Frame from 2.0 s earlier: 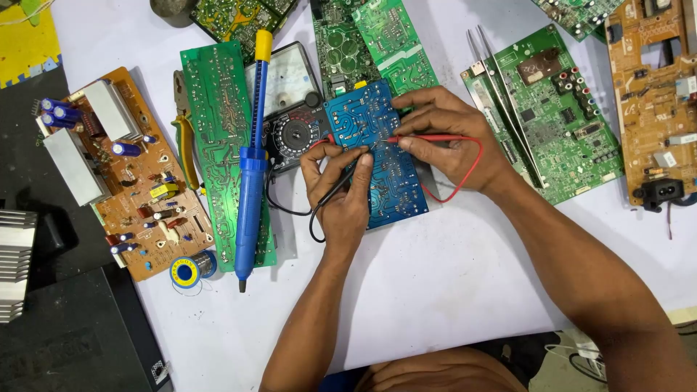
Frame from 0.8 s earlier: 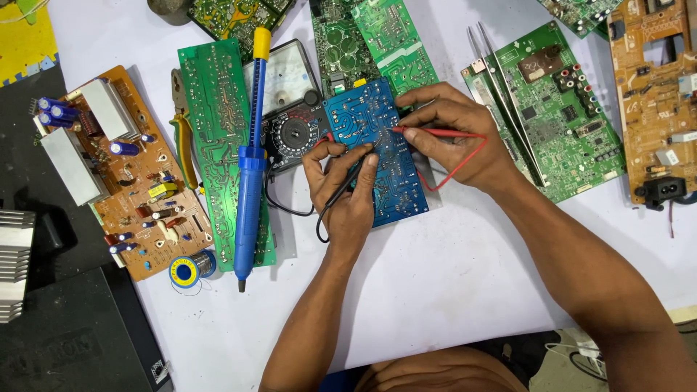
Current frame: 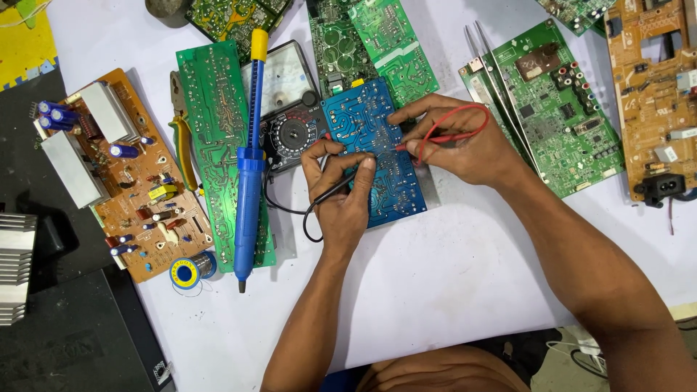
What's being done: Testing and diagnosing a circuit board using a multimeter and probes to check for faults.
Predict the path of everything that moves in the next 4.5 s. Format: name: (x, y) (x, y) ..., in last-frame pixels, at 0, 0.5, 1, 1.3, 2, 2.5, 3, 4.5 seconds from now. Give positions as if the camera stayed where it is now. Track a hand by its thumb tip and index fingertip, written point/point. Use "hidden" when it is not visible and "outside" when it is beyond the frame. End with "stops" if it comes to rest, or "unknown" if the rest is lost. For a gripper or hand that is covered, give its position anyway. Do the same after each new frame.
red multimeter probe: (429, 142) (431, 149) (433, 156) (432, 153) (426, 135) (419, 142) (418, 140) (433, 140)
left hand: (369, 159)/(369, 158) (367, 160)/(369, 162) (367, 165)/(365, 180) (365, 163)/(366, 177) (376, 159)/(369, 153) (364, 157)/(361, 151) (365, 159)/(362, 154) (380, 153)/(373, 143)
right hand: (403, 147)/(403, 145) (412, 161)/(406, 156) (408, 167)/(404, 164) (406, 166)/(404, 163) (403, 140)/(401, 128) (394, 146)/(394, 137) (390, 140)/(391, 130) (403, 138)/(403, 132)

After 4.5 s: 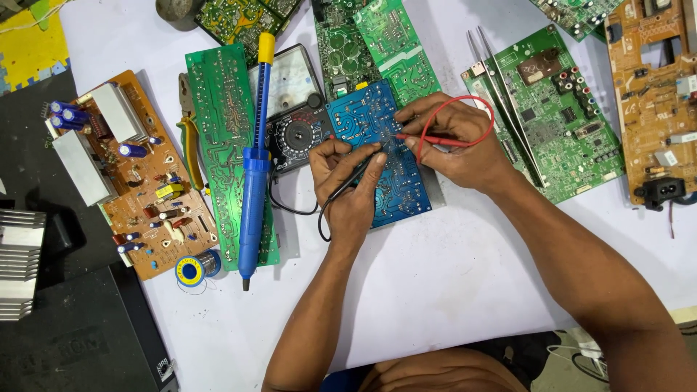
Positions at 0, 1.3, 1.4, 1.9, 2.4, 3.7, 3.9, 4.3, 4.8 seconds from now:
red multimeter probe: (433, 140) (428, 134) (429, 138) (427, 133) (422, 141) (432, 136) (435, 139) (432, 146) (421, 200)
black multimeter probe: (350, 180) (349, 179) (349, 179) (343, 184) (341, 184) (347, 182) (345, 183) (341, 188) (346, 202)
left hand: (381, 153)/(374, 143) (378, 152)/(373, 142) (376, 153)/(370, 143) (372, 157)/(369, 150) (365, 157)/(365, 152) (375, 158)/(371, 150) (375, 158)/(374, 153) (376, 163)/(374, 164) (373, 176)/(369, 171)
right hand: (404, 138)/(403, 132) (400, 134)/(402, 126) (400, 137)/(401, 133) (400, 136)/(398, 129) (394, 142)/(394, 134) (409, 147)/(405, 139) (413, 154)/(410, 148) (410, 158)/(406, 153) (390, 187)/(389, 178)

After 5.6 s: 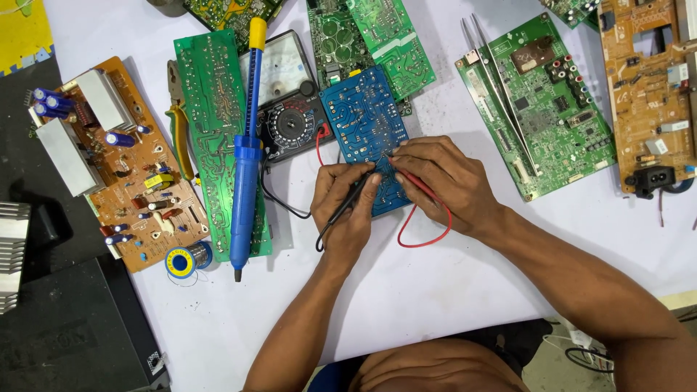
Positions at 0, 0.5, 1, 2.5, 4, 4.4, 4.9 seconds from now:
red multimeter probe: (416, 182) (425, 172) (428, 168) (433, 172) (441, 159) (440, 164) (441, 158)
right hand: (396, 172)/(391, 165) (405, 169)/(399, 158) (406, 168)/(401, 157) (409, 172)/(407, 163) (418, 165)/(417, 156) (416, 172)/(414, 161) (417, 161)/(417, 153)

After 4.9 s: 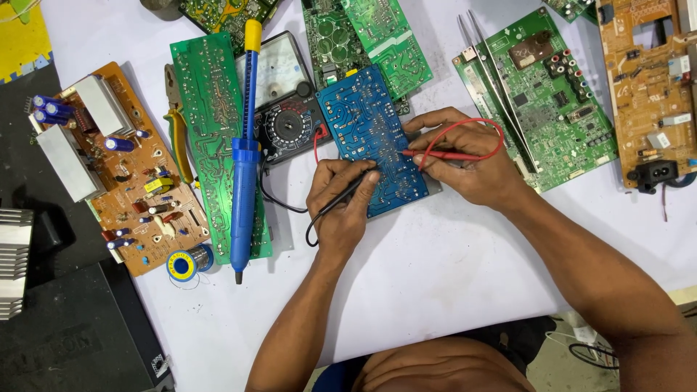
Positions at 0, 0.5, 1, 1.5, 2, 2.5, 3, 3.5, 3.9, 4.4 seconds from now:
red multimeter probe: (438, 155) (430, 160) (441, 174) (441, 170) (439, 169) (443, 175) (439, 162) (439, 174) stops
left hand: (375, 172)/(373, 162) (375, 172)/(374, 166) (382, 187)/(382, 182) (380, 191)/(381, 184) (381, 189)/(381, 182) (378, 185)/(379, 178) (381, 191)/(382, 184) (380, 189)/(381, 182) (382, 195)/(382, 190) (382, 195)/(382, 190)
right hand: (414, 158)/(413, 150) (408, 163)/(404, 152) (422, 186)/(416, 179) (416, 183)/(411, 178) (415, 182)/(412, 177) (418, 191)/(412, 181) (417, 174)/(412, 166) (418, 191)/(411, 179) (417, 188)/(412, 179) (419, 185)/(415, 180)

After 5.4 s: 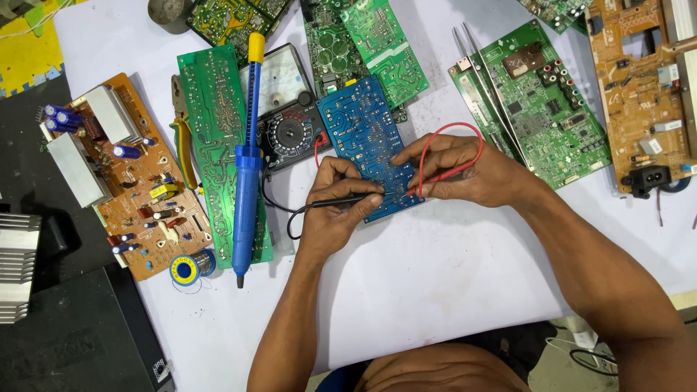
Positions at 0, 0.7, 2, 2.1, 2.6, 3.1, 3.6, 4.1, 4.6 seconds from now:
red multimeter probe: (438, 179) (438, 176) (442, 168) (439, 167) (421, 195) (409, 153) (403, 159) (408, 158) (399, 148)
black multimeter probe: (342, 200) (341, 199) (348, 202) (348, 202) (329, 197) (327, 198) (331, 194) (328, 193) (329, 186)
left hand: (379, 196)/(379, 189) (378, 191)/(378, 185) (384, 197)/(384, 188) (385, 197)/(384, 187) (354, 176)/(351, 170) (352, 174)/(352, 170) (358, 172)/(354, 164) (355, 169)/(353, 165) (358, 162)/(353, 151)
right hand: (417, 196)/(411, 191) (417, 192)/(412, 188) (419, 183)/(414, 179) (418, 181)/(412, 174) (394, 195)/(390, 195) (385, 151)/(386, 141) (376, 160)/(375, 148) (382, 157)/(380, 146) (378, 147)/(375, 136)

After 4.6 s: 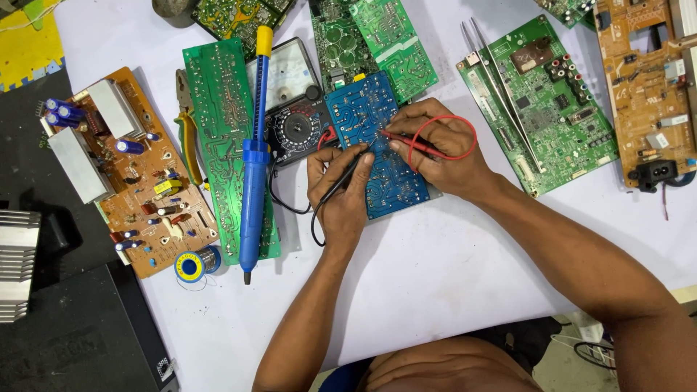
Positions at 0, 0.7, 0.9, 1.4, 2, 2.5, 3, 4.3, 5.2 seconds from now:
red multimeter probe: (412, 143) (419, 144) (415, 147) (421, 146) (420, 152) (423, 154) (424, 157) stops
left hand: (369, 156)/(364, 146) (368, 155)/(363, 143) (368, 154)/(363, 143) (366, 158)/(365, 147) (368, 164)/(367, 157) (367, 164)/(366, 159) (370, 164)/(367, 159) (368, 167)/(367, 162) (373, 169)/(372, 164)
right hand: (389, 141)/(387, 130) (394, 142)/(390, 130) (391, 145)/(388, 134) (397, 147)/(393, 134) (397, 154)/(391, 139) (399, 157)/(395, 143) (399, 162)/(395, 150) (405, 158)/(399, 148) (405, 164)/(399, 154)

